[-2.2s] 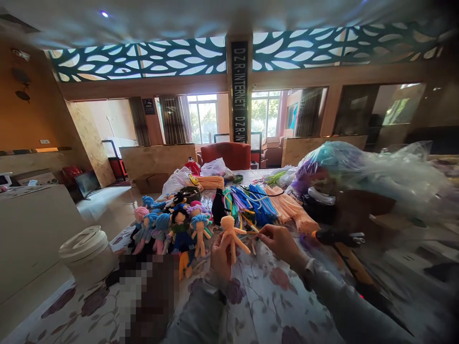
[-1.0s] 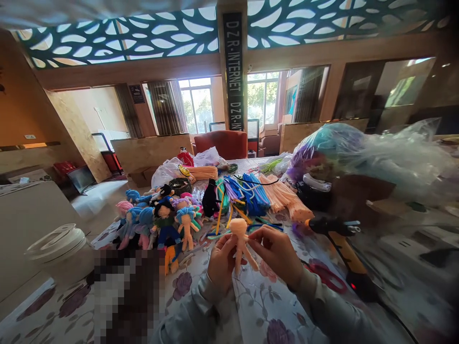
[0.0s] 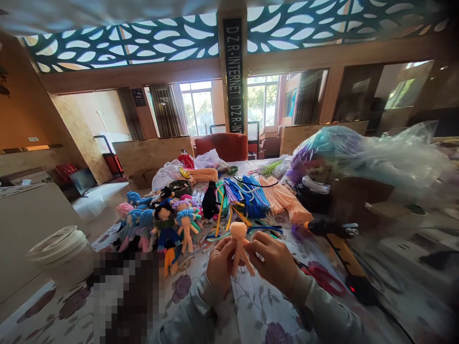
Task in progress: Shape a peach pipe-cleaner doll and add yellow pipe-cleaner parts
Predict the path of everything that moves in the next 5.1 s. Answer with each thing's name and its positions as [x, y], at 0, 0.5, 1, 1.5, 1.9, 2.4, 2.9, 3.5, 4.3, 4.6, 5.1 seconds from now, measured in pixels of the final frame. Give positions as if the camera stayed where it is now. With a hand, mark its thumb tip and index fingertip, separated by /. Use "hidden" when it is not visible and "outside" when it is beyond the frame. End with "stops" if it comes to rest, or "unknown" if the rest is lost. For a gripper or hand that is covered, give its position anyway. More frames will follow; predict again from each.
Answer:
peach pipe-cleaner doll: [240, 243] [238, 242] [243, 246] [243, 244] [239, 242] [241, 240] [245, 244] [262, 259] [255, 255] [255, 255] [252, 250]
short pale yellow pipe cleaner: hidden hidden hidden hidden hidden [248, 231] [253, 236] [259, 244] hidden hidden hidden
left hand: [236, 238]/[238, 243] [235, 239]/[237, 244] [240, 243]/[241, 247] [241, 242]/[242, 246] [240, 241]/[241, 239] [240, 241]/[240, 239] [243, 242]/[244, 243] [260, 259]/[256, 261] [250, 250]/[249, 255] [251, 254]/[249, 253] [247, 249]/[246, 241]
right hand: [248, 247]/[248, 253] [247, 244]/[248, 246] [250, 241]/[253, 247] [250, 238]/[252, 245] [249, 239]/[253, 245] [257, 232]/[256, 236] [256, 237]/[258, 246] [261, 240]/[260, 241] [257, 247]/[261, 254] [255, 248]/[257, 255] [258, 249]/[262, 255]

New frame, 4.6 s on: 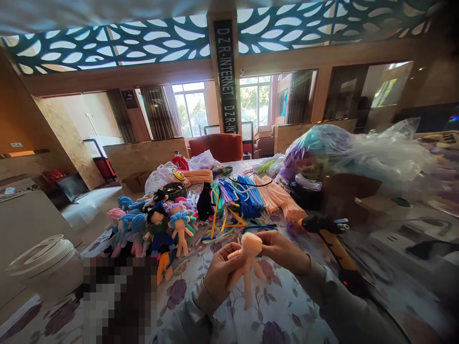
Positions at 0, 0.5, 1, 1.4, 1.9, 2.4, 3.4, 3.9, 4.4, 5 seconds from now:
peach pipe-cleaner doll: [250, 256] [247, 251] [241, 248] stops
left hand: [245, 255]/[244, 254] [242, 250]/[241, 242] [241, 246]/[238, 246] [238, 244]/[234, 246] [237, 244]/[234, 245] [238, 246]/[235, 247] [236, 244]/[235, 249] [240, 246]/[238, 250] stops
right hand: [249, 249]/[252, 256] [253, 249]/[257, 256] [249, 246]/[253, 256] [243, 247]/[244, 256] [243, 244]/[244, 246] stops

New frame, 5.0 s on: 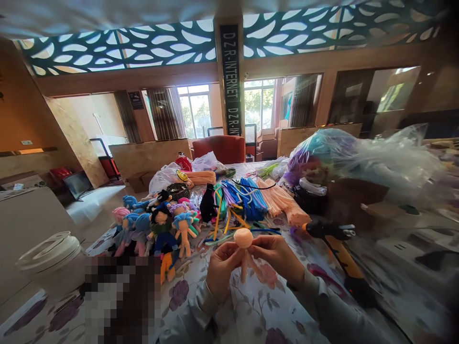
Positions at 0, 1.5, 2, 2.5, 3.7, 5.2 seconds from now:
peach pipe-cleaner doll: [244, 249] [234, 244] [236, 247] [241, 251] [244, 249] [248, 250]
left hand: [244, 248]/[243, 249] [234, 243]/[232, 243] [236, 246]/[233, 245] [238, 249]/[240, 246] [242, 247]/[243, 247] [252, 256]/[248, 248]
right hand: [247, 248]/[245, 250] [346, 342]/outside unknown

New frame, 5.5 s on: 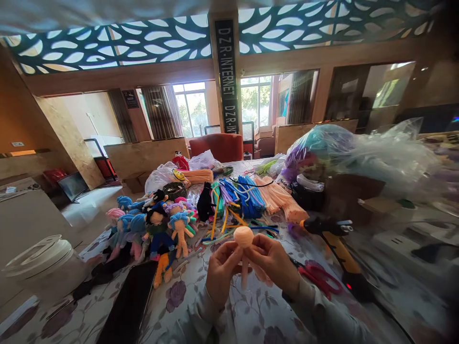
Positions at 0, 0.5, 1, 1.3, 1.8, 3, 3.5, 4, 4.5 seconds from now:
peach pipe-cleaner doll: [244, 247] [244, 249] [244, 251] [242, 248] [237, 241] [246, 246] [239, 242] [250, 243] [244, 249]
left hand: [243, 248]/[242, 248] [241, 247]/[242, 249] [243, 250]/[241, 250] [239, 246]/[241, 248] [233, 242]/[233, 241] [248, 251]/[248, 251] [241, 247]/[238, 243] [238, 247]/[240, 245] [240, 246]/[242, 250]
right hand: [244, 249]/[249, 252] [250, 246]/[246, 251] [248, 248]/[247, 254] [250, 246]/[244, 247] [248, 249]/[237, 247] [249, 244]/[252, 249] [249, 240]/[249, 243] [250, 243]/[244, 245] [248, 247]/[245, 252]

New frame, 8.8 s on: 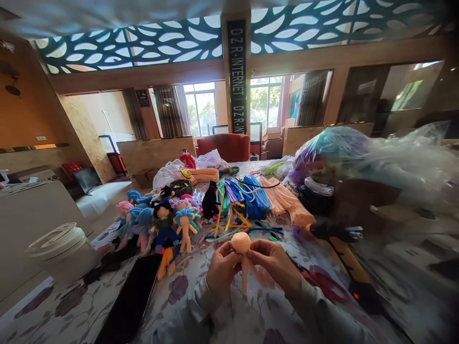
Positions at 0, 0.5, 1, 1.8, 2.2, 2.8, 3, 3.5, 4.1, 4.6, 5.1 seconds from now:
peach pipe-cleaner doll: [242, 254] [244, 254] [244, 253] [244, 253] [247, 253] [248, 251] [248, 251] [244, 246] [248, 247] [247, 248] [244, 244]
left hand: [245, 255]/[245, 246] [246, 254]/[245, 245] [246, 251]/[246, 247] [247, 253]/[245, 250] [249, 252]/[247, 253] [248, 249]/[249, 248] [249, 250]/[248, 250] [242, 246]/[242, 247] [246, 248]/[248, 246] [247, 249]/[247, 247] [241, 243]/[243, 247]
right hand: [246, 251]/[246, 254] [246, 250]/[247, 254] [246, 249]/[248, 253] [246, 250]/[247, 254] [248, 252]/[250, 256] [252, 249]/[249, 250] [251, 250]/[249, 251] [250, 250]/[250, 249] [254, 244]/[251, 246] [253, 244]/[251, 246] [251, 250]/[249, 240]

